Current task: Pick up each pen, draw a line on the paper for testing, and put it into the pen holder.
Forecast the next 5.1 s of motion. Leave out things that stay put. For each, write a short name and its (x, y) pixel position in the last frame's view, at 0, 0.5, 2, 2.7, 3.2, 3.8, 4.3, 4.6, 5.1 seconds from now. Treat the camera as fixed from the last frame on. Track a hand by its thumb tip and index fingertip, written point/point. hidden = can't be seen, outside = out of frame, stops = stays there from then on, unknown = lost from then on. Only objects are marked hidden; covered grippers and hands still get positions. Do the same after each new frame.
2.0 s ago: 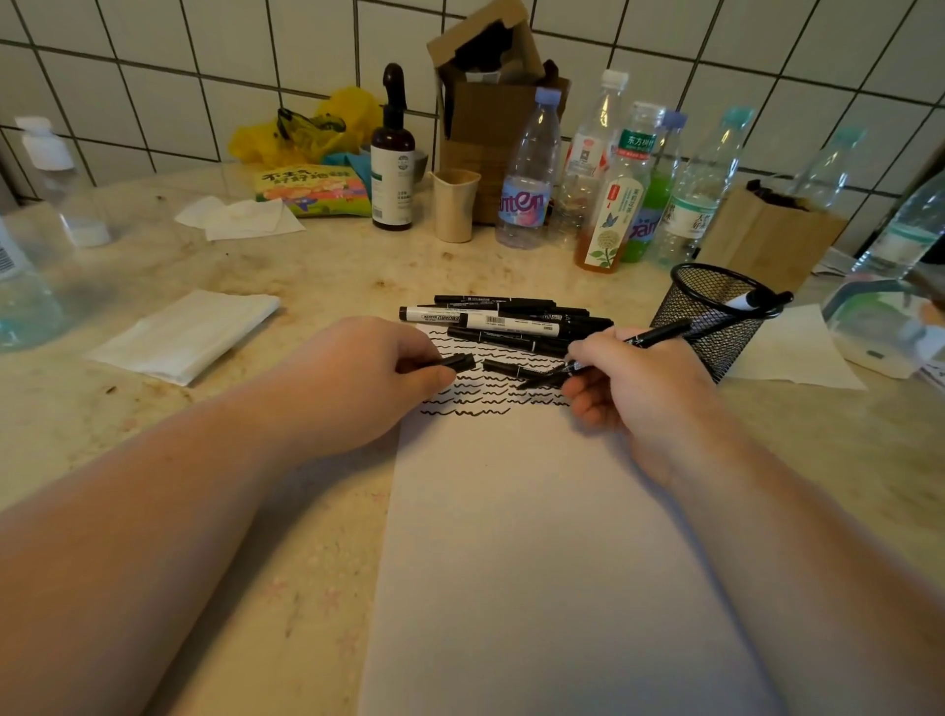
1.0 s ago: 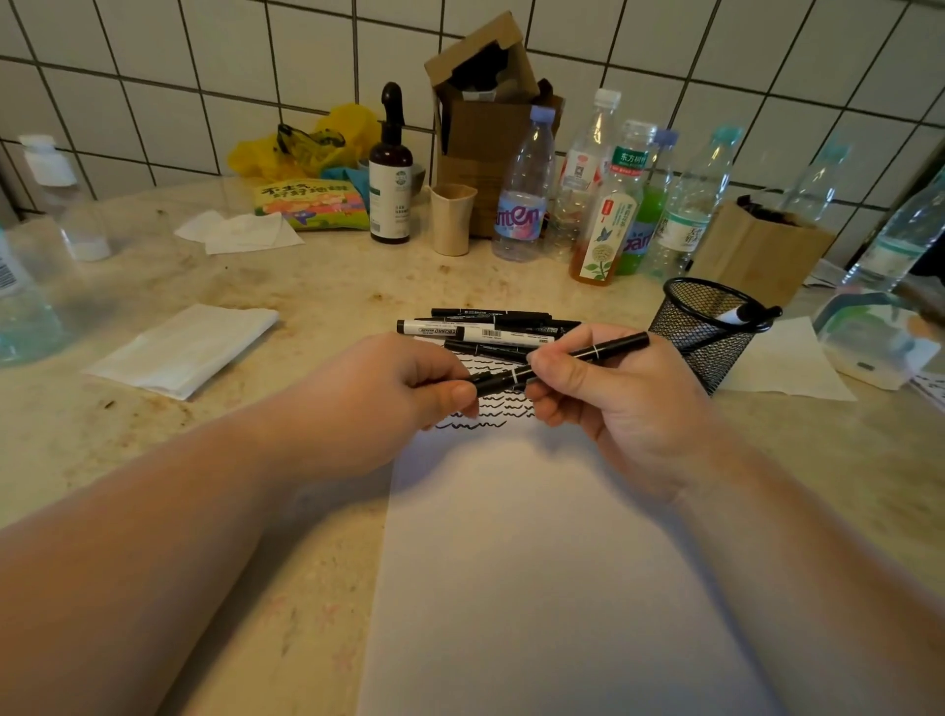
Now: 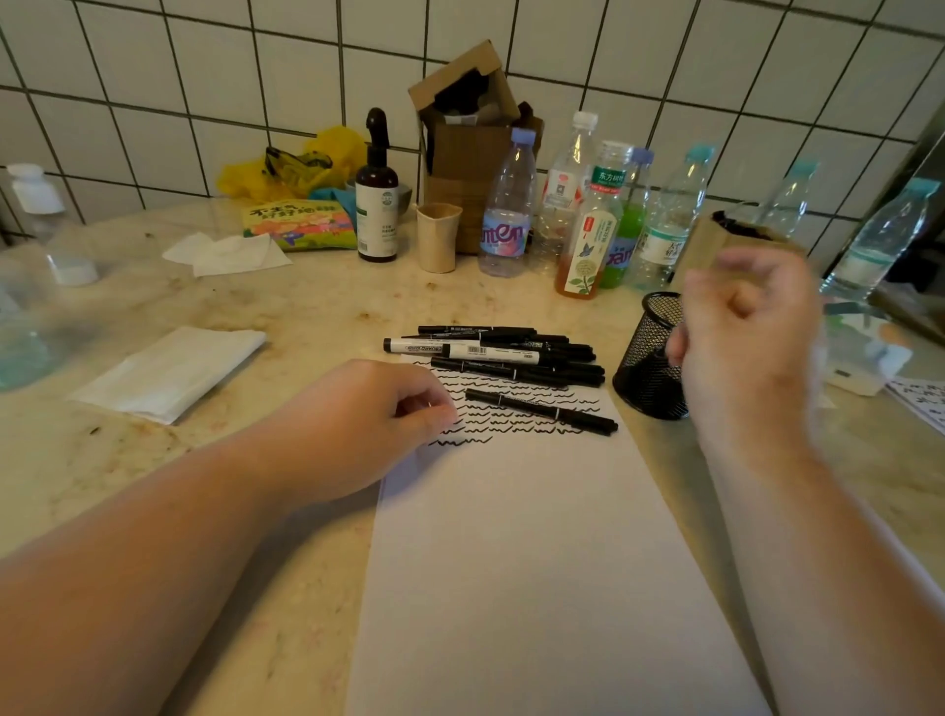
black marker pen: (542, 410) (533, 392) (576, 393) (575, 394) (583, 375) (535, 385) (536, 390) (593, 331) (721, 302)
left hand: (457, 407)/(460, 417) (451, 406)/(459, 414) (448, 391)/(446, 402) (440, 386)/(432, 410) (448, 399)/(439, 415) (462, 402)/(452, 427) (461, 405)/(462, 434) (465, 388)/(466, 384) (458, 394)/(456, 399)
right hand: (691, 268)/(705, 255) (543, 403)/(534, 393) (534, 395)/(541, 408) (533, 397)/(533, 411) (542, 357)/(542, 379) (519, 372)/(517, 379) (519, 392)/(514, 388) (592, 309)/(573, 323) (743, 262)/(746, 255)

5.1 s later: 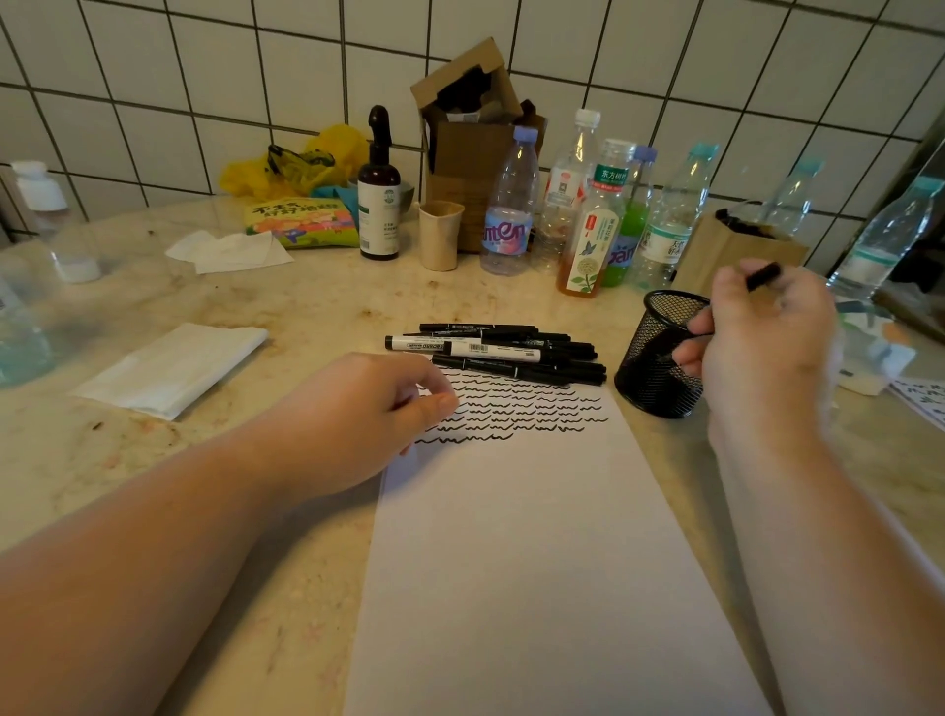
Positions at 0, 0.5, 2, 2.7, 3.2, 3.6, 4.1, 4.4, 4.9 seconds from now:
black marker pen: (505, 369) (505, 369) (583, 366) (610, 367) (590, 391) (594, 389) (597, 371) (577, 367) (533, 385)
left hand: (459, 391)/(457, 396) (452, 400)/(456, 405) (478, 407)/(480, 405) (445, 383)/(445, 418) (448, 393)/(433, 420) (447, 393)/(429, 423) (450, 403)/(451, 406) (454, 404)/(459, 401) (458, 395)/(451, 423)
right hand: (745, 260)/(748, 253) (543, 397)/(529, 367) (517, 400)/(512, 391) (601, 340)/(602, 365) (566, 387)/(551, 401) (569, 387)/(558, 401) (572, 357)/(570, 373) (565, 339)/(548, 362) (526, 381)/(527, 385)

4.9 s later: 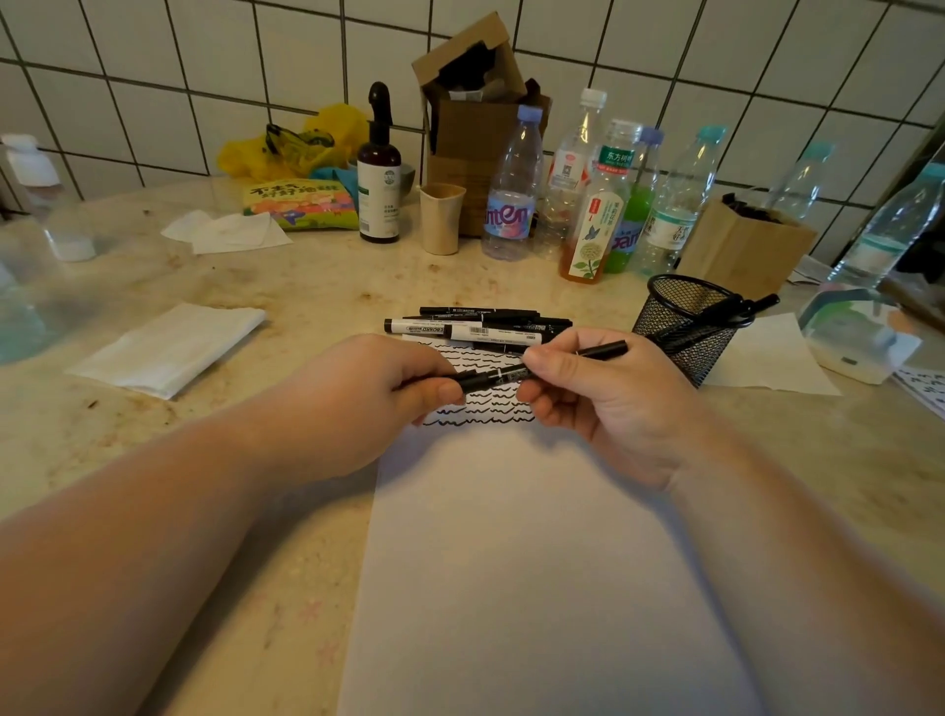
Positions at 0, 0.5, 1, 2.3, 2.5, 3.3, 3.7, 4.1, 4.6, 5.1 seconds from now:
black marker pen: (534, 368) (565, 328) (728, 282) hidden hidden hidden hidden hidden hidden hidden
white marker with black cap: (502, 335) (502, 335) (502, 335) (502, 365) (506, 362) (551, 356) (658, 334) (604, 367) (599, 371) (619, 363)
left hand: (458, 377)/(451, 406) (470, 366)/(473, 383) (467, 370)/(472, 356) (469, 388)/(474, 395) (467, 390)/(469, 399) (481, 384)/(478, 399) (465, 386)/(447, 431) (454, 377)/(444, 402) (453, 387)/(444, 410) (455, 387)/(446, 406)
right hand: (527, 363)/(529, 367) (574, 304)/(551, 318) (724, 255)/(713, 256) (530, 386)/(534, 369) (533, 390)/(525, 379) (524, 336)/(492, 362) (624, 312)/(612, 337) (582, 360)/(569, 383) (574, 368)/(562, 386) (597, 357)/(587, 378)

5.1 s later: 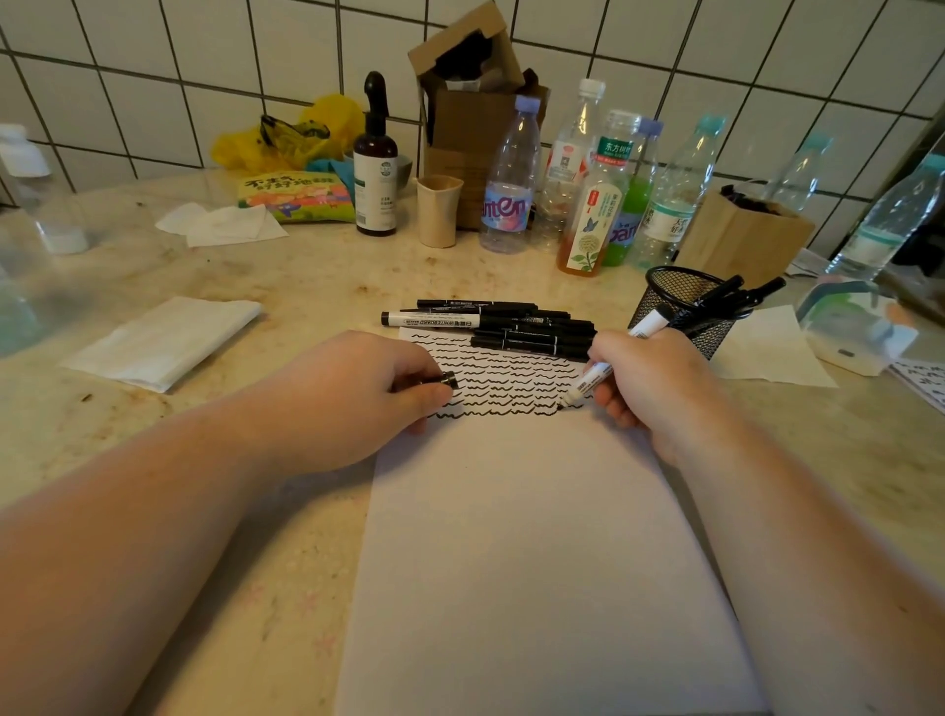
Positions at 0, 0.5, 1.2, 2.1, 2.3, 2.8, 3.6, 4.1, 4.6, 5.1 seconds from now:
white marker with black cap: (617, 354) (564, 346) (537, 363) (713, 273) (707, 265) (676, 282) stops
black marker pen: (530, 345) (530, 345) (530, 345) (530, 345) (530, 345) (530, 345) (552, 340) (580, 364) (632, 354) (625, 356)
left hand: (452, 379)/(444, 399) (458, 380)/(452, 394) (457, 382)/(459, 413) (461, 353)/(464, 360) (462, 354)/(463, 362) (465, 358)/(468, 365) (497, 395)/(502, 383) (488, 404)/(484, 441) (463, 392)/(437, 418) (463, 389)/(434, 423)
right hand: (595, 349)/(585, 371) (552, 316)/(532, 345) (532, 356)/(517, 363) (708, 255)/(697, 258) (693, 255)/(744, 211) (566, 369)/(552, 340) (509, 363)/(509, 349) (553, 363)/(546, 377) (607, 351)/(602, 370) (598, 354)/(590, 370)

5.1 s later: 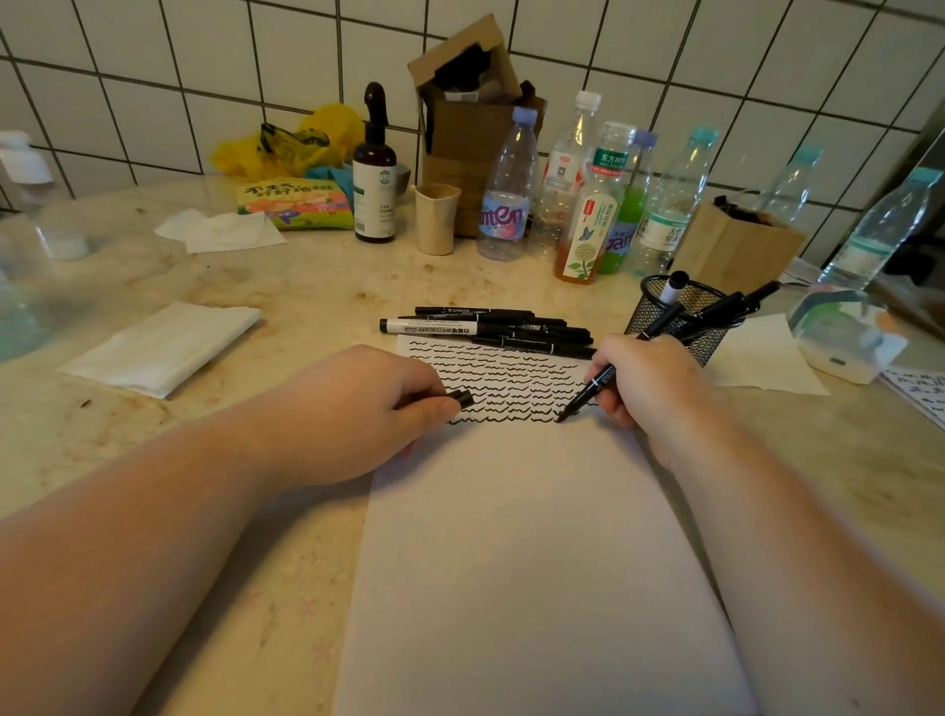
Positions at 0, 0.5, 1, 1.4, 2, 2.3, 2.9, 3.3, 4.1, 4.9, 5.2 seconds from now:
black marker pen: (620, 363) (643, 346) (567, 353) (538, 366) (580, 311) (687, 292) (715, 290) hidden hidden hidden hidden
black marker pen: (540, 347) (540, 347) (540, 347) (540, 347) (540, 347) (540, 347) (540, 347) (540, 347) (540, 347) (534, 359) (534, 367)
left hand: (460, 396)/(432, 429) (461, 395)/(439, 419) (458, 386)/(445, 408) (457, 387)/(454, 411) (475, 367)/(477, 381) (468, 384)/(466, 393) stops
right hand: (594, 362)/(586, 377) (622, 340)/(607, 359) (561, 330)/(543, 348) (521, 363)/(517, 363) (570, 299)/(558, 307) (676, 265)/(655, 269) (699, 266)/(700, 253) (586, 324)/(573, 303) (556, 367)/(562, 329) (560, 361)/(558, 346) (562, 376)/(555, 362)

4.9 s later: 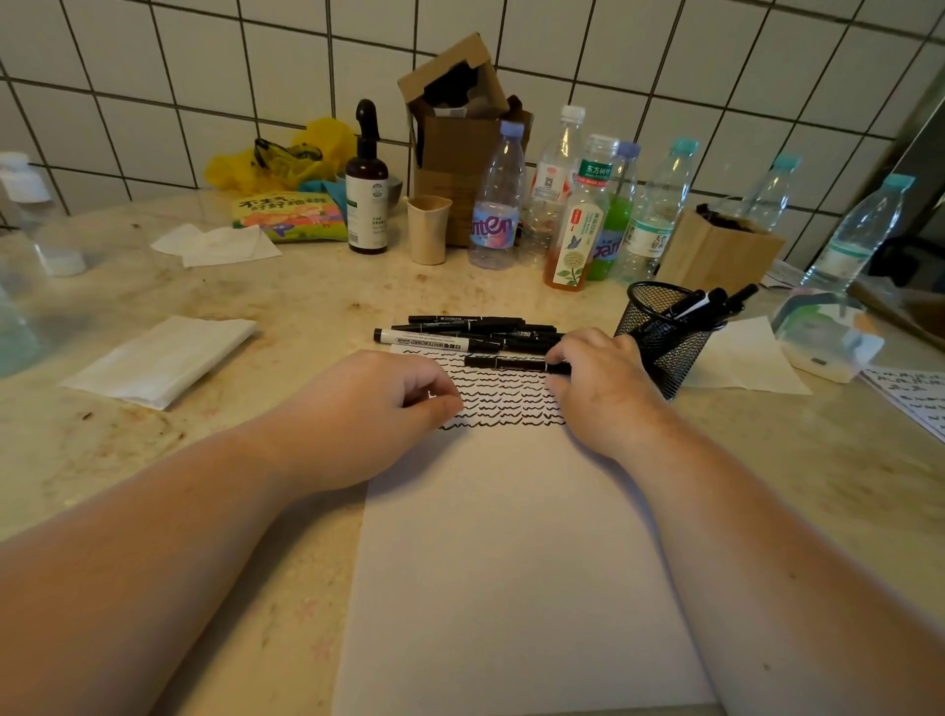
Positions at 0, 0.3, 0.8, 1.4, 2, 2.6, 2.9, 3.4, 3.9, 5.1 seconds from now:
black marker pen: (524, 365) (525, 373) (538, 359) (618, 348) (626, 361) (632, 362) (627, 339) (560, 353) (531, 368) (656, 280)
left hand: (462, 395)/(459, 406) (461, 393)/(461, 405) (484, 397)/(472, 414) (450, 382)/(446, 423) (447, 395)/(409, 440) (446, 391)/(407, 440) (450, 394)/(427, 421) (452, 387)/(432, 422) (457, 391)/(462, 421) (450, 372)/(454, 384)
right hand: (550, 366)/(547, 352) (552, 380)/(545, 368) (505, 355)/(488, 366) (594, 337)/(575, 356) (594, 359)/(592, 379) (605, 358)/(603, 377) (590, 333)/(587, 350) (545, 339)/(534, 351) (516, 372)/(508, 371) (656, 277)/(685, 227)

